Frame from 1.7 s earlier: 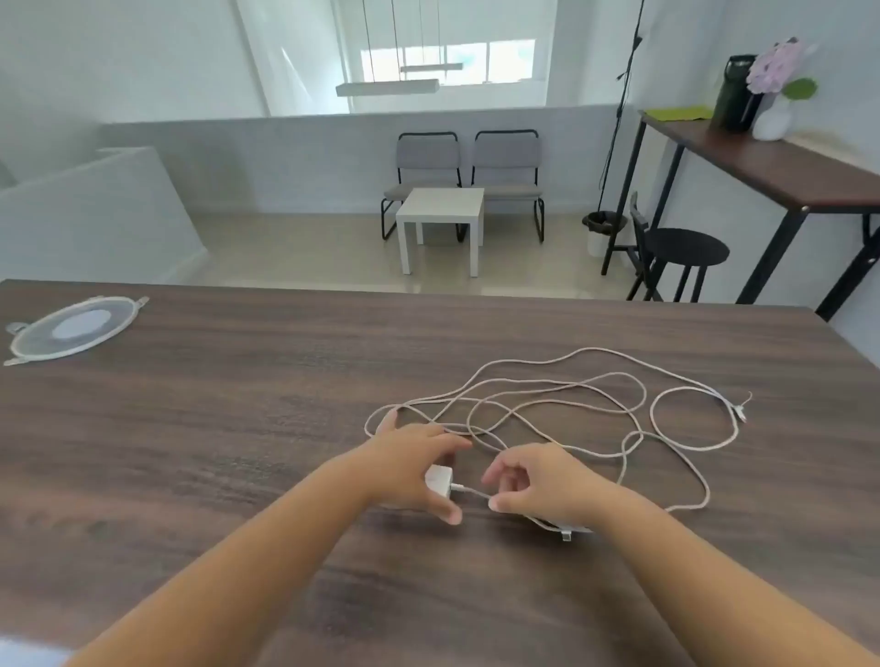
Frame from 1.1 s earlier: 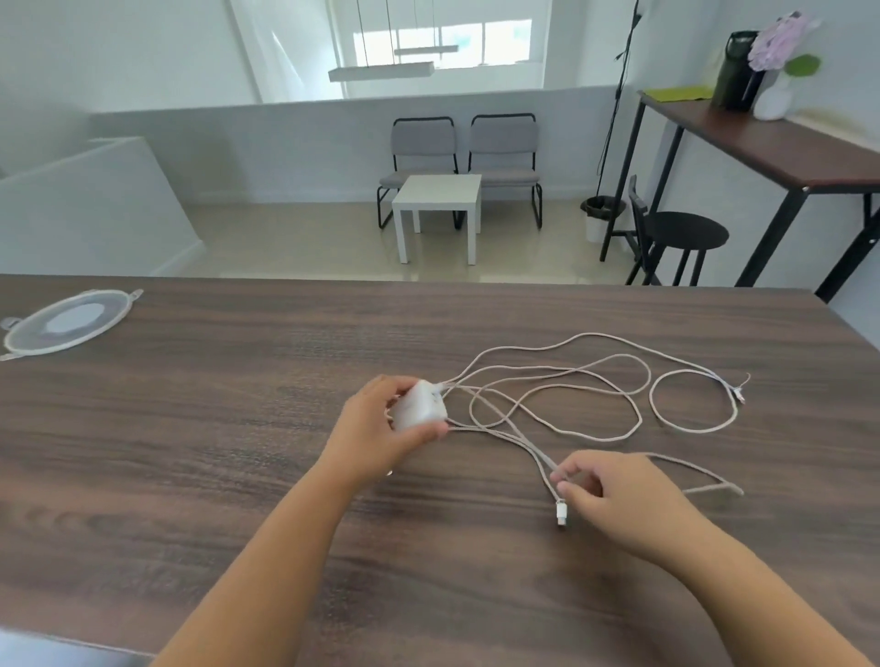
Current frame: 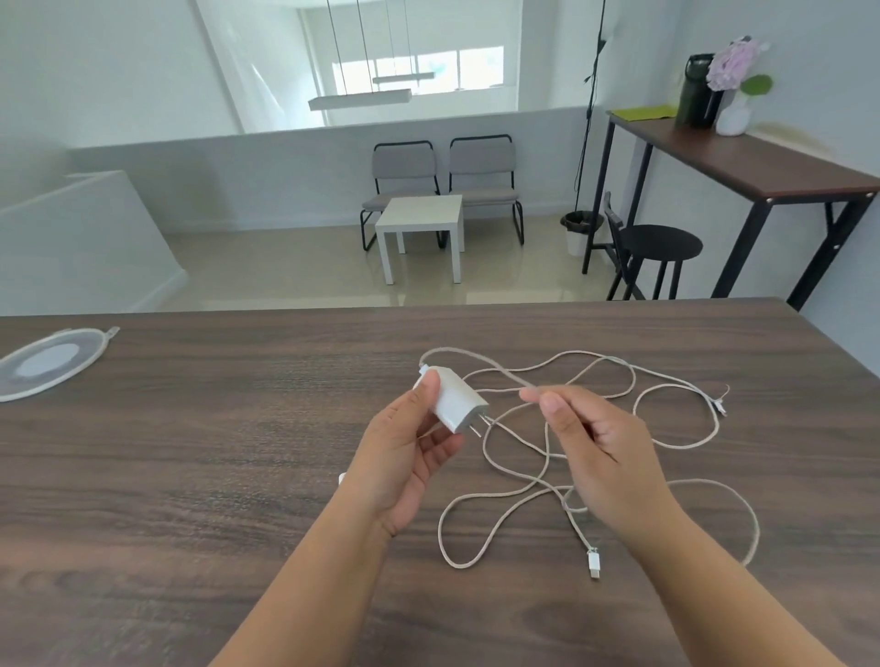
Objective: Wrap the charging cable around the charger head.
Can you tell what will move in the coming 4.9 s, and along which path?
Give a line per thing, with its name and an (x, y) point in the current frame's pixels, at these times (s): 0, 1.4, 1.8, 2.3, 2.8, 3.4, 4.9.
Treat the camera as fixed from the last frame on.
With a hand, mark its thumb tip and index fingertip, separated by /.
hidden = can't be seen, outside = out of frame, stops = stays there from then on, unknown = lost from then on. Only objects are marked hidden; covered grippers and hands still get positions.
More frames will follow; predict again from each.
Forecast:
white charger head with cable: (452, 399) (448, 408) (459, 429) (484, 496) (449, 440) (445, 410) (440, 415)
left hand: (436, 377)/(459, 383) (419, 396)/(444, 385) (431, 409)/(470, 401) (479, 469)/(489, 423) (442, 423)/(445, 407) (420, 394)/(425, 391) (426, 399)/(428, 385)
right hand: (550, 398)/(520, 393) (517, 458)/(495, 470) (489, 465)/(492, 480) (505, 445)/(516, 447) (483, 459)/(456, 428) (492, 470)/(468, 475) (495, 492)/(468, 482)

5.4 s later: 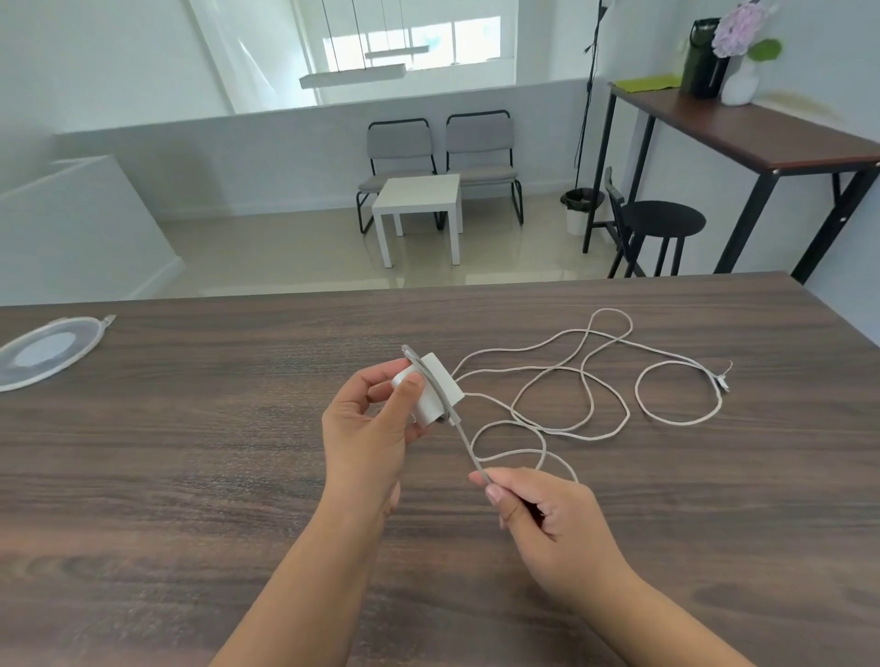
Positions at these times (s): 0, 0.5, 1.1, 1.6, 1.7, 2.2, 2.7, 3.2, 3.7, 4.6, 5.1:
white charger head with cable: (430, 389) (456, 400) (478, 477) (439, 460) (438, 447) (411, 381) (416, 369) (385, 357) (397, 352) (371, 345) (387, 356)
left hand: (415, 376)/(413, 369) (433, 384)/(441, 376) (481, 453)/(486, 436) (449, 441)/(450, 412) (447, 433)/(448, 404) (415, 372)/(405, 339) (399, 358)/(392, 336) (367, 345)/(362, 330) (376, 346)/(376, 328) (373, 341)/(338, 309) (389, 350)/(366, 319)
right hand: (494, 488)/(469, 476) (468, 488)/(465, 486) (498, 389)/(496, 391) (525, 438)/(524, 427) (530, 452)/(551, 442) (510, 446)/(520, 466) (516, 432)/(540, 433) (528, 450)/(563, 466) (501, 471)/(498, 487) (561, 442)/(548, 439) (625, 434)/(594, 421)

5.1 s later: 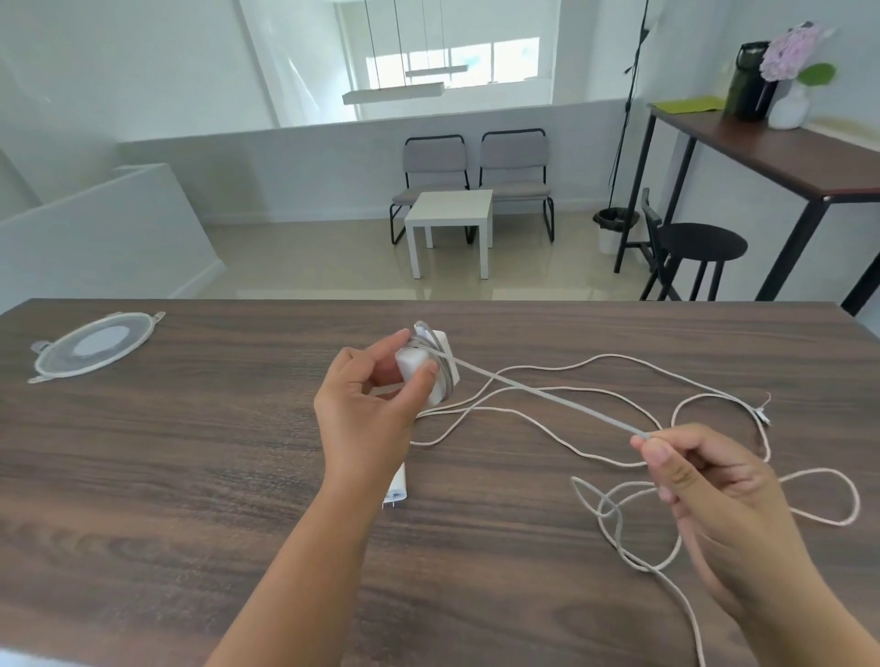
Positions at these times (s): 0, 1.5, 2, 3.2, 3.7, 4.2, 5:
white charger head with cable: (429, 367) (451, 375) (495, 405) (467, 377) (466, 383) (504, 469) (406, 356)
left hand: (428, 361)/(409, 330) (425, 364)/(433, 362) (486, 378)/(505, 383) (437, 369)/(443, 360) (438, 375)/(462, 365) (503, 446)/(513, 428) (380, 348)/(384, 327)
right hand: (670, 461)/(634, 445) (570, 464)/(585, 484) (540, 429)/(550, 436) (513, 417)/(507, 429) (502, 422)/(502, 427) (527, 434)/(526, 437) (575, 521)/(577, 532)

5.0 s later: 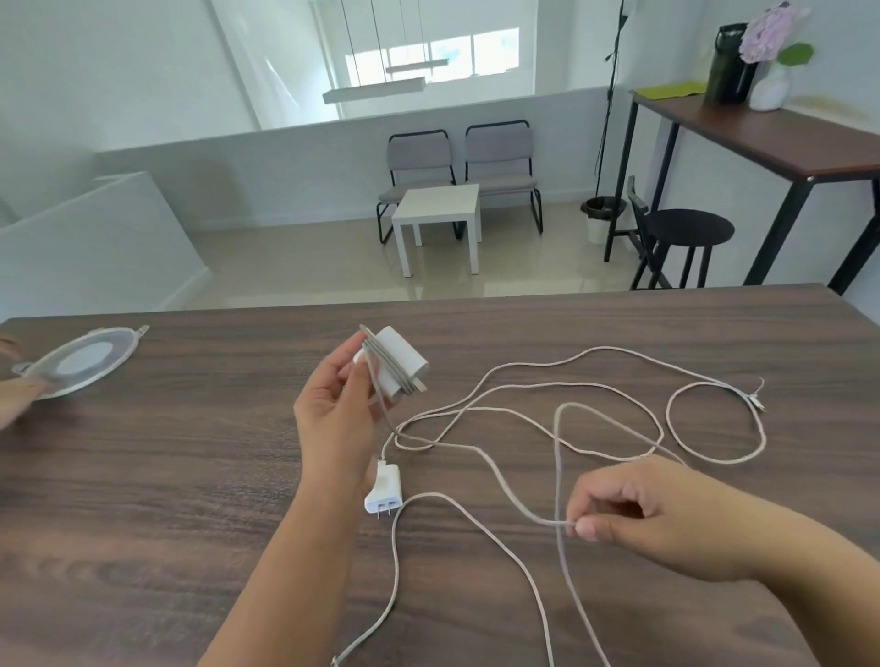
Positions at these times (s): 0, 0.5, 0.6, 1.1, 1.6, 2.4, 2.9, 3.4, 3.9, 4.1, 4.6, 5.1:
white charger head with cable: (392, 363) (424, 364) (429, 363) (421, 366) (444, 385) (476, 452) (480, 454) (493, 417) (479, 433) (478, 431) (474, 409) (505, 434)
left hand: (365, 356)/(369, 334) (400, 356)/(401, 326) (406, 356)/(407, 325) (392, 365)/(399, 343) (415, 379)/(430, 355) (467, 424)/(477, 403) (497, 467)/(495, 435) (516, 450)/(482, 379) (513, 464)/(494, 401) (515, 464)/(482, 412) (509, 402)/(473, 395) (543, 480)/(504, 409)
right hand: (572, 525)/(574, 536) (589, 415)/(577, 359) (489, 435)/(492, 360) (467, 434)/(447, 448) (502, 394)/(513, 409) (504, 408)/(539, 414) (487, 417)/(520, 440) (492, 428)/(517, 393) (495, 454)/(497, 403) (519, 410)/(510, 408) (534, 421)/(513, 395) (583, 338)/(592, 349)

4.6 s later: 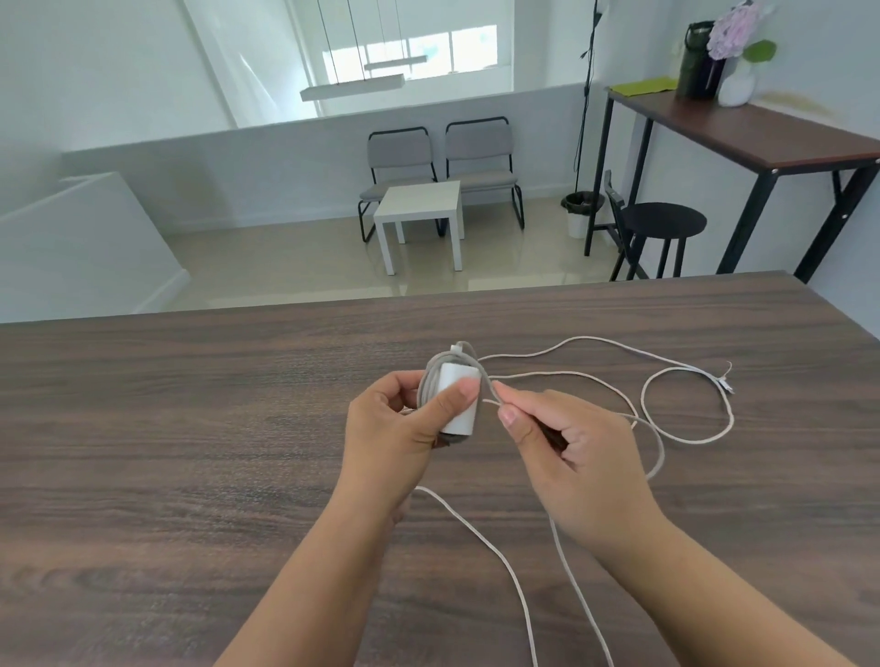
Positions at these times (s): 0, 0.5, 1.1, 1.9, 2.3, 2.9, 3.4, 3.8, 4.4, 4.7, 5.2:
white charger head with cable: (451, 396) (481, 419) (454, 391) (433, 368) (463, 404) (474, 395) (471, 408) (463, 389) (481, 378) (478, 376) (486, 405)
left hand: (485, 388)/(452, 384) (518, 462)/(480, 395) (490, 408)/(454, 352) (430, 351)/(440, 349) (469, 399)/(487, 382) (508, 413)/(476, 363) (502, 439)/(472, 359) (505, 418)/(461, 356) (494, 367)/(478, 340) (466, 352)/(496, 365) (472, 373)/(517, 383)
right hand: (509, 405)/(488, 381) (554, 323)/(563, 334) (537, 351)/(547, 370) (527, 381)/(523, 388) (506, 358)/(498, 366) (503, 373)/(481, 372) (550, 347)/(542, 361) (537, 396)/(523, 399) (545, 431)/(514, 424) (524, 447)/(516, 470) (509, 435)/(532, 449)

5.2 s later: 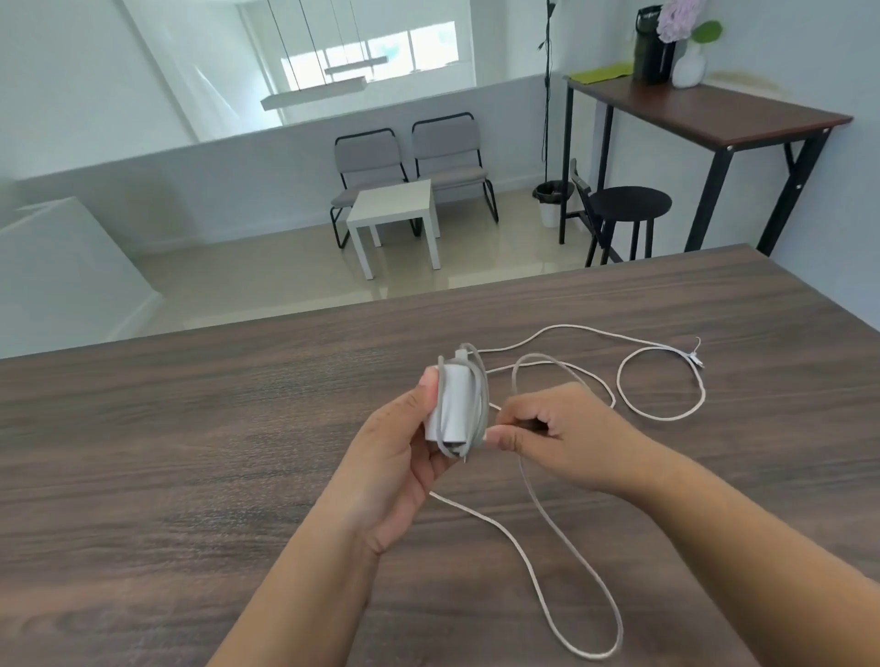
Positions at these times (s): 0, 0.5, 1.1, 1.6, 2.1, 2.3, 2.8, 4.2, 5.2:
white charger head with cable: (457, 404) (430, 404) (418, 409) (396, 395) (431, 378) (424, 382) (458, 441) (427, 412) (437, 431)
left hand: (437, 374)/(482, 379) (430, 388)/(450, 379) (405, 404)/(445, 373) (376, 381)/(405, 374) (421, 362)/(447, 365) (412, 366)/(443, 365) (482, 448)/(470, 409) (440, 401)/(411, 392) (450, 427)/(427, 396)
right hand: (483, 431)/(508, 443) (509, 433)/(522, 454) (609, 336)/(597, 354) (605, 389)/(603, 398) (450, 406)/(453, 372) (470, 384)/(456, 381) (515, 338)/(508, 365) (467, 455)/(468, 467) (476, 400)/(480, 409)

